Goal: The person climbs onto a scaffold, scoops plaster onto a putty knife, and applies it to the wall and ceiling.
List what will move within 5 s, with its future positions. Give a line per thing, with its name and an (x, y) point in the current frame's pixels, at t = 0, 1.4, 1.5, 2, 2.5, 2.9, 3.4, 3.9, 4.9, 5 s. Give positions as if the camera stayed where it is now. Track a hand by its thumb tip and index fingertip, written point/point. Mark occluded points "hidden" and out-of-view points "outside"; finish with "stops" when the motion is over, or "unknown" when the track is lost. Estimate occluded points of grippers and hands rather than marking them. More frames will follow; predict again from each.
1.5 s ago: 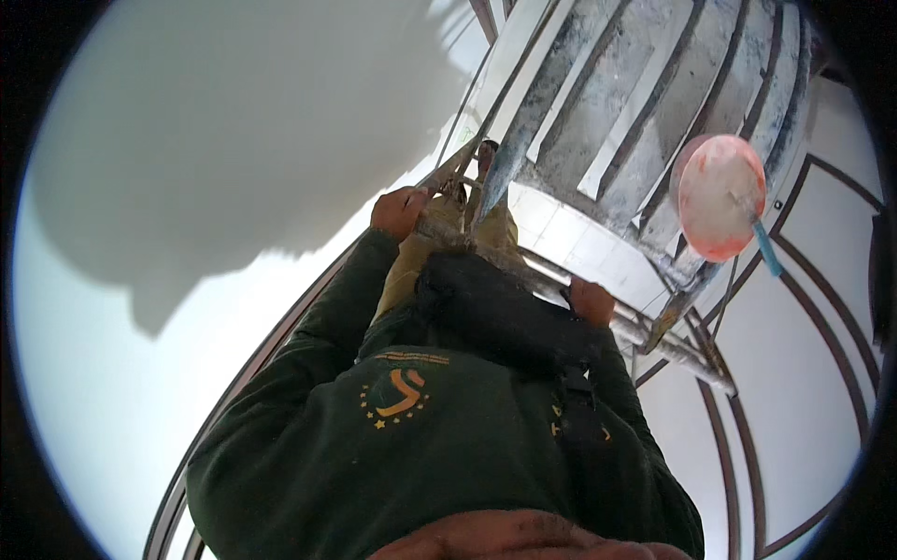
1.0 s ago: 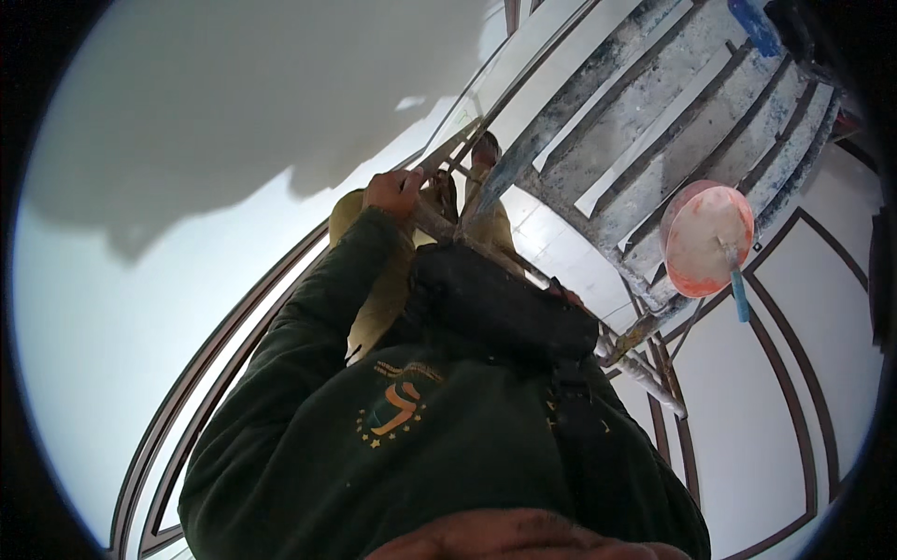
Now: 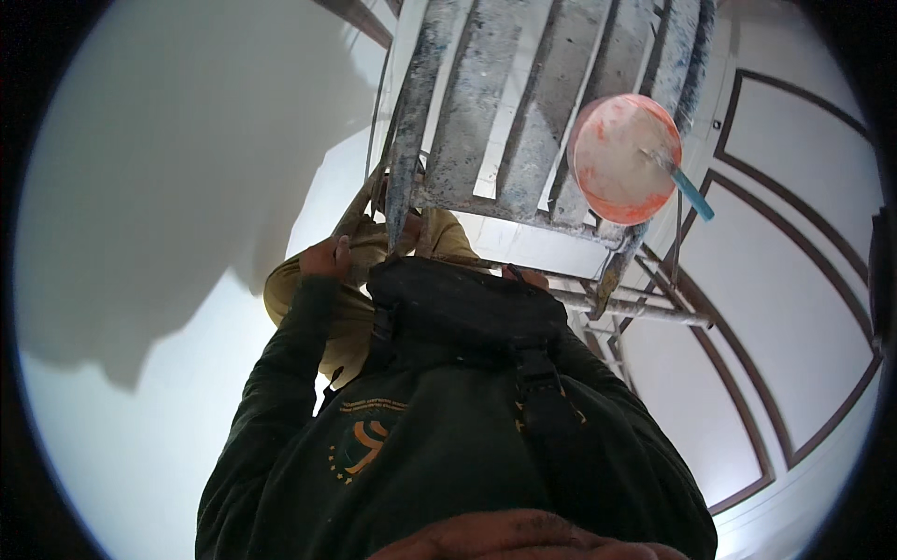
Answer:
orange plaster bucket: (625, 158) (625, 158) (625, 158) (625, 158) (625, 158) (625, 158) (641, 113) outside outside outside
left hand: (346, 242)/(341, 251) (332, 255)/(335, 257) (330, 249)/(338, 255) (334, 247)/(341, 257) (339, 244)/(344, 253) stops
right hand: (505, 267)/(511, 277) (505, 279)/(510, 288) (506, 281)/(511, 290) (510, 278)/(516, 289) (512, 277)/(518, 287) (614, 250)/(603, 243) (600, 172)/(614, 175) (621, 22)/(607, 13) (459, 82)/(534, 49) (460, 82)/(532, 50)

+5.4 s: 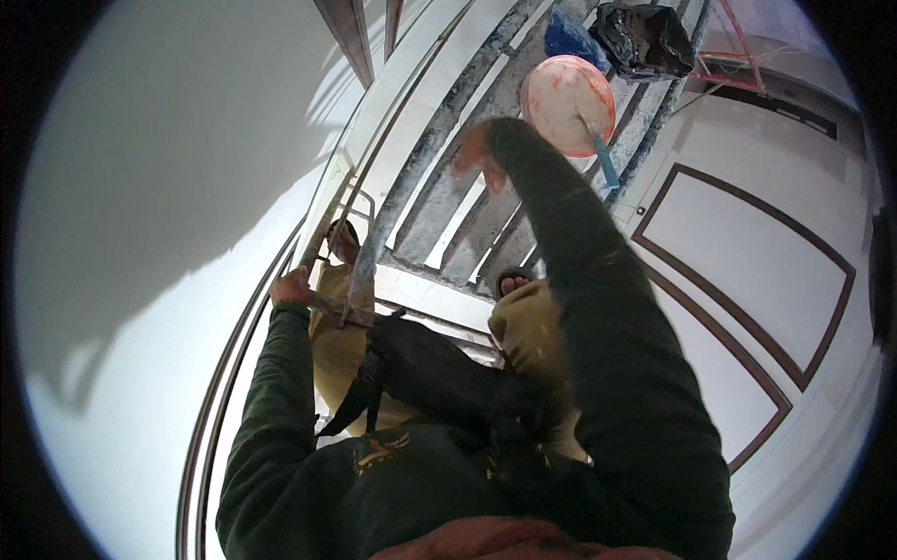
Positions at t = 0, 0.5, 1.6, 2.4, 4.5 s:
left hand: (306, 265)/(303, 269) (300, 266)/(295, 271) (395, 251)/(385, 237) (384, 279)/(363, 261) (285, 329)/(265, 300)
right hand: (465, 172)/(484, 168) (654, 136)/(660, 137) (565, 136)/(601, 150) (527, 76)/(572, 81) (560, 53)/(576, 30)

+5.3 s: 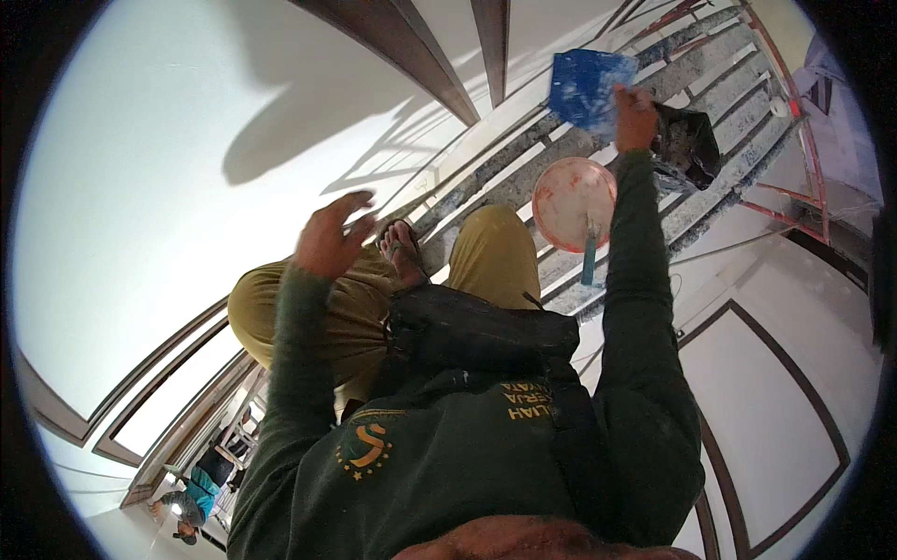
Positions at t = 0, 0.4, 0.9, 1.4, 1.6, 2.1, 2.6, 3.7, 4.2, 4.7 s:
teal-handled putty knife: (591, 242) (591, 242) (594, 237) (596, 232) (611, 237) (639, 233) (656, 257) (715, 278) (659, 295) (673, 296)
blue plastic plaster scraper: (591, 91) (446, 180) (338, 149) (416, 185) (470, 182) (558, 214) (541, 224) (534, 192) (546, 257) (524, 194)
left hand: (377, 212)/(374, 188) (430, 160)/(428, 155) (292, 163)/(297, 142) (365, 179)/(383, 160) (433, 160)/(448, 153) (517, 158)/(540, 155) (497, 171)/(526, 164) (476, 142)/(518, 131) (500, 176)/(544, 165) (458, 150)/(514, 133)
right hand: (619, 92)/(621, 97) (489, 125)/(476, 131) (558, 223)/(568, 214) (584, 256)/(595, 256) (596, 261)/(602, 256) (642, 255)/(658, 231) (663, 276)/(674, 253) (699, 299)/(724, 276) (679, 302)/(651, 273) (692, 307)/(657, 282)

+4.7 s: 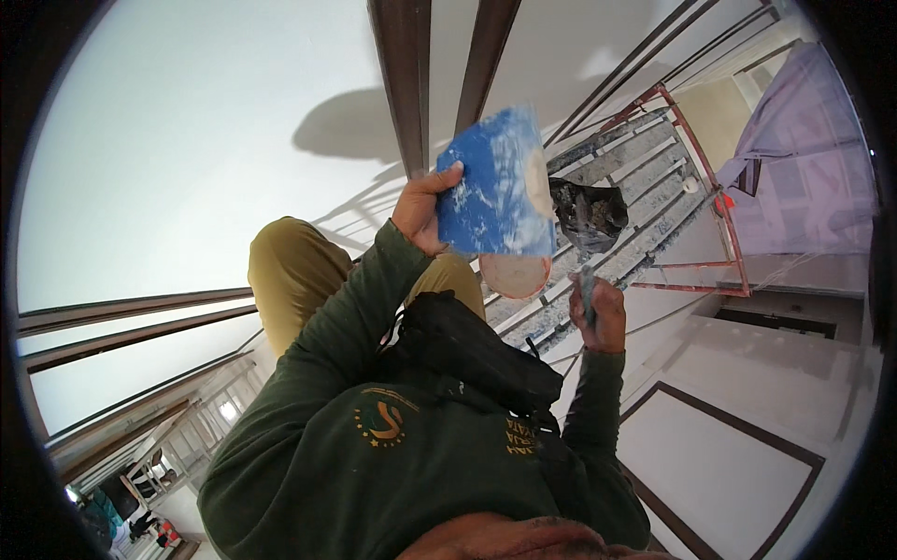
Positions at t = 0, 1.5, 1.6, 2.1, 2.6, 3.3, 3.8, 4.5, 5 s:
teal-handled putty knife: (586, 272) (517, 196) (522, 198) (563, 167) (713, 47) (758, 69) (698, 15) hidden hidden
blue plastic plaster scraper: (496, 188) (480, 126) (485, 123) (451, 95) (575, 74) (577, 33) outside hidden hidden
left hand: (459, 171)/(487, 170) (432, 117)/(465, 114) (432, 114)/(462, 109) (396, 92)/(426, 83) (527, 27)/(559, 51) outside/(574, 22) outside unknown
right hand: (602, 283)/(575, 277) (501, 227)/(522, 188) (509, 232)/(529, 192) (537, 210)/(547, 176) (703, 56)/(686, 37) (747, 67)/(731, 56) (714, 35)/(674, 11) unknown

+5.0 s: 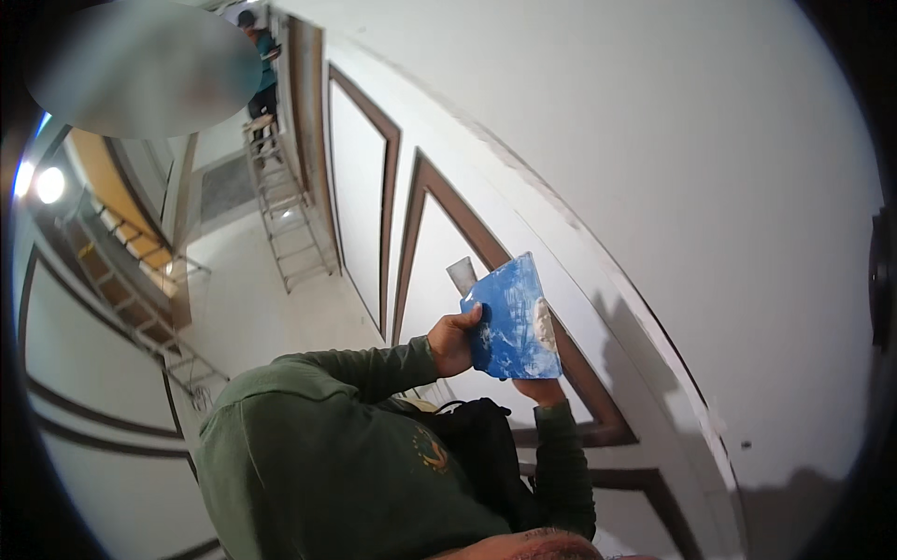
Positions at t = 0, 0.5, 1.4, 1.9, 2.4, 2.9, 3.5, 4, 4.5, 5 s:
teal-handled putty knife: (465, 284) (267, 281) (223, 305) (231, 319) (229, 333) (306, 345) (299, 346) (298, 350) (293, 362) (291, 369)
blue plastic plaster scraper: (512, 322) (324, 272) (264, 289) (271, 302) (264, 311) (270, 328) (264, 331) (262, 338) (256, 352) (253, 357)
left hand: (480, 304)/(505, 313) (290, 283)/(306, 270) (240, 300)/(254, 287) (244, 317)/(259, 306) (241, 331)/(253, 319) (253, 350)/(260, 337) (248, 350)/(254, 339) (249, 354)/(253, 343) (245, 363)/(247, 354) (243, 371)/(244, 364)
right hand: (504, 360)/(511, 332) (619, 220)/(614, 208) (608, 193)/(604, 188) (620, 209)/(616, 208) (604, 186)/(600, 186) (580, 155)/(576, 153) (579, 165)/(578, 166) (580, 164)/(580, 164) (451, 175)/(449, 170) outside

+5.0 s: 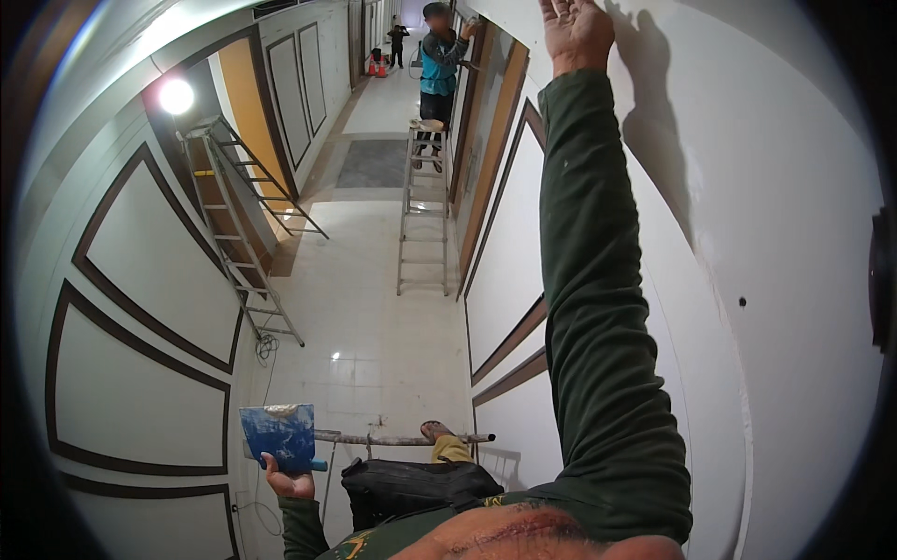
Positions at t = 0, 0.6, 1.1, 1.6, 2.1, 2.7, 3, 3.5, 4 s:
teal-handled putty knife: (315, 465) (321, 462) (320, 457) (303, 462) (280, 495) (234, 459) (251, 497) (264, 496) (263, 499)
blue plastic plaster scraper: (280, 437) (287, 434) (285, 422) (278, 412) (268, 439) (296, 369) (405, 55) outside outside
left hand: (261, 451)/(270, 437) (269, 448)/(278, 432) (261, 441)/(275, 415) (262, 435)/(275, 419) (247, 451)/(265, 441) (225, 457)/(240, 446) (244, 485)/(253, 479) (259, 486)/(267, 482) (259, 490)/(267, 487)
right hand: outside outside (413, 342)/(412, 301) (316, 440)/(312, 413) (273, 481)/(274, 455) (254, 387)/(270, 364) (274, 107)/(385, 70) outside outside

